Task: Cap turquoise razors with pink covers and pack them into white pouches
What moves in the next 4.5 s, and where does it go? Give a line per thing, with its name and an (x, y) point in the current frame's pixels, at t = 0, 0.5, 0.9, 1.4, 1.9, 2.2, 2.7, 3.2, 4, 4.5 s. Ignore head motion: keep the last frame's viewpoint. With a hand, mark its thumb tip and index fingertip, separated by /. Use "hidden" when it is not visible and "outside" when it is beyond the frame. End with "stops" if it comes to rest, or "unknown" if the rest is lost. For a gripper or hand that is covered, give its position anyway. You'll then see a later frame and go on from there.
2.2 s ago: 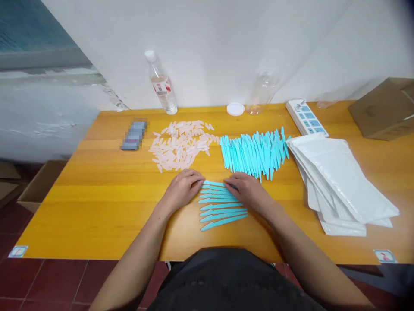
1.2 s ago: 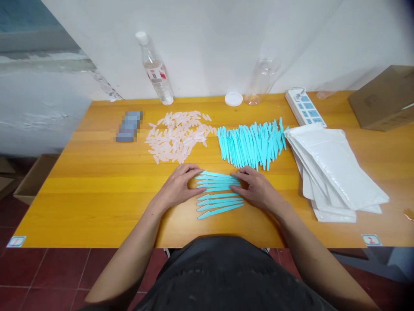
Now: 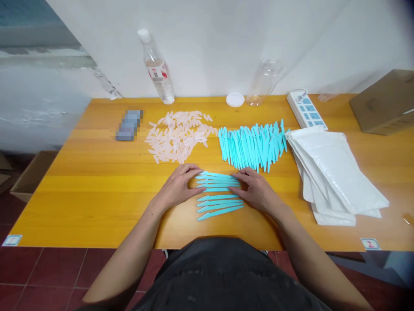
turquoise razor: hidden hidden hidden hidden hidden hidden (258, 162) (268, 148) (222, 161) (221, 164)
left hand: (204, 188)/(206, 172) (191, 170)/(196, 165) (185, 165)/(187, 162) (184, 156)/(185, 155) (187, 160)/(188, 157) (184, 158)/(185, 156) (182, 158)/(183, 155) (180, 157)/(181, 155) (186, 152)/(186, 152) (189, 151)/(187, 150)
right hand: (232, 187)/(229, 176) (250, 169)/(248, 166) (258, 162)/(259, 162) (256, 150)/(256, 152) (257, 151)/(257, 152) (256, 152)/(258, 152) (257, 151)/(259, 151) (258, 144)/(259, 147) (225, 161)/(224, 172) (223, 165)/(218, 172)

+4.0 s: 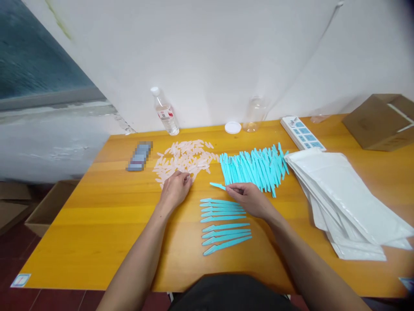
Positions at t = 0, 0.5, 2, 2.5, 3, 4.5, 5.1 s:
white pouch: (354, 195) (354, 195) (344, 184) (339, 182) (252, 234) (262, 216) (263, 214)
turquoise razor: (225, 188) (224, 191) (223, 202) (223, 202) (219, 204) (196, 208) hidden
pink razor cover: (190, 176) (192, 184) hidden hidden hidden hidden hidden
left hand: (190, 180)/(190, 180) (193, 181)/(191, 179) (193, 198)/(192, 196) (203, 204)/(204, 202) (233, 227)/(235, 214) (175, 211)/(174, 210) (206, 207)/(207, 201)
right hand: (227, 189)/(228, 199) (226, 193)/(222, 200) (302, 173)/(327, 156) (310, 171)/(333, 152) (254, 253)/(239, 215) (250, 222)/(235, 195) (252, 224)/(234, 197)

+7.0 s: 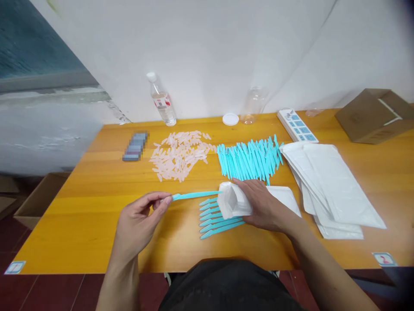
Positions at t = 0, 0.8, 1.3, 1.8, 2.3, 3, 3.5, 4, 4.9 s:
turquoise razor: (211, 201) (208, 199) (199, 194) hidden hidden hidden hidden hidden hidden
turquoise razor: (212, 206) (212, 206) (212, 206) (212, 206) (201, 191) hidden hidden hidden hidden
turquoise razor: (213, 211) (213, 211) (213, 211) (213, 211) (213, 211) (212, 210) (190, 200) hidden hidden
left hand: (166, 201)/(165, 198) (199, 202)/(201, 204) (181, 202)/(181, 204) (212, 198)/(213, 196) (182, 202)/(183, 202) (206, 212)/(206, 210) (166, 207)/(166, 206) (203, 217)/(205, 214) (204, 217)/(205, 210)

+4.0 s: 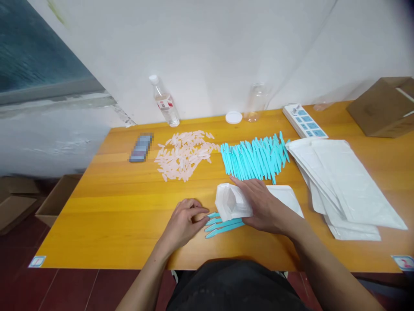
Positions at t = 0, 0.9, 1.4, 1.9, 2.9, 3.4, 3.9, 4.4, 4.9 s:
white pouch: (257, 201) (255, 202) (255, 201) (256, 202) (256, 204) (253, 204) (284, 163) (228, 107) (191, 105)
turquoise razor: (217, 220) (217, 220) (184, 206) hidden hidden hidden hidden hidden hidden
turquoise razor: (225, 229) (225, 229) (225, 229) (225, 229) (224, 230) (195, 209) hidden hidden hidden
left hand: (208, 217)/(209, 213) (208, 217)/(209, 210) (160, 213)/(160, 209) (212, 225)/(212, 218) (212, 231)/(213, 220) (180, 216)/(183, 211) (188, 203)/(183, 185) (199, 203)/(197, 190) (199, 203)/(198, 190)
right hand: (246, 212)/(230, 181) (245, 214)/(228, 181) (246, 212)/(228, 181) (243, 214)/(228, 181) (244, 215)/(229, 182) (244, 215)/(228, 180) (269, 178)/(259, 127) (220, 110)/(208, 95) (185, 107)/(175, 92)

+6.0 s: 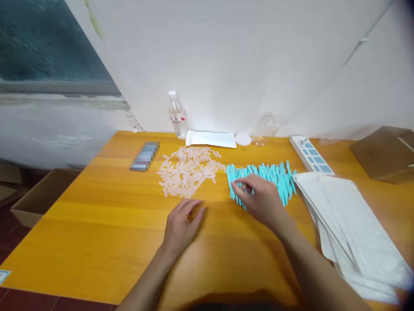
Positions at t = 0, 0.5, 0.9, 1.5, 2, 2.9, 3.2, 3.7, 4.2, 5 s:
turquoise razor: hidden (234, 187) (231, 204) (228, 215) (228, 217) (231, 220) (230, 221) (231, 231) (234, 231) (232, 234)
pink razor cover: hidden hidden hidden hidden hidden (205, 205) (210, 214) (215, 231) hidden hidden
left hand: (204, 209)/(205, 204) (233, 193)/(229, 196) (241, 218)/(239, 227) (212, 178)/(212, 178) (213, 181)/(210, 183) (209, 202)/(205, 200) (208, 212)/(203, 213) (214, 229)/(212, 236) (218, 232)/(222, 230) (215, 193)/(215, 194)
right hand: (232, 183)/(233, 183) (247, 206)/(244, 210) (238, 204)/(236, 217) (237, 220)/(238, 226) (237, 220)/(239, 227) (242, 224)/(244, 232) (241, 225)/(243, 233) (237, 228)/(235, 236) (262, 191)/(262, 192) (253, 201)/(252, 204)

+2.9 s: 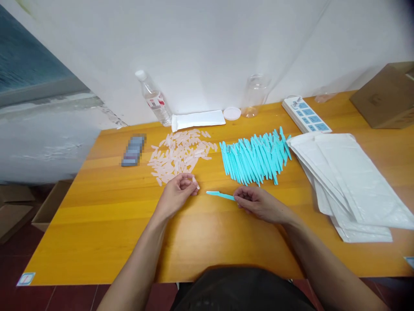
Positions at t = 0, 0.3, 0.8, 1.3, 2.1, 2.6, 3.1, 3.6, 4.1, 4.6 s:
turquoise razor: (224, 196) (223, 197) (225, 206) (228, 206) (226, 209) stops
turquoise razor: hidden hidden hidden hidden (240, 166) (221, 188) (222, 192) (225, 204) stops
turquoise razor: hidden hidden hidden hidden hidden hidden hidden hidden (257, 169) (245, 163)
pink razor cover: (197, 187) (203, 194) (210, 209) hidden hidden hidden hidden hidden hidden hidden
pink razor cover: hidden hidden hidden hidden (207, 172) (197, 182) (206, 192) (212, 202) hidden hidden
left hand: (199, 183)/(196, 182) (200, 193)/(196, 195) (209, 208)/(208, 214) (213, 210)/(218, 207) (206, 173)/(207, 175) (193, 182)/(194, 180) (204, 192)/(205, 189) (211, 207)/(214, 200) (201, 189)/(204, 182) (200, 158)/(203, 157)
right hand: (233, 197)/(238, 205) (233, 199)/(237, 205) (231, 203)/(231, 210) (253, 163)/(255, 165) (242, 173)/(243, 177) (228, 192)/(223, 191) (228, 195)/(222, 193) (231, 207)/(226, 203) (253, 163)/(253, 164) (251, 171)/(253, 170)

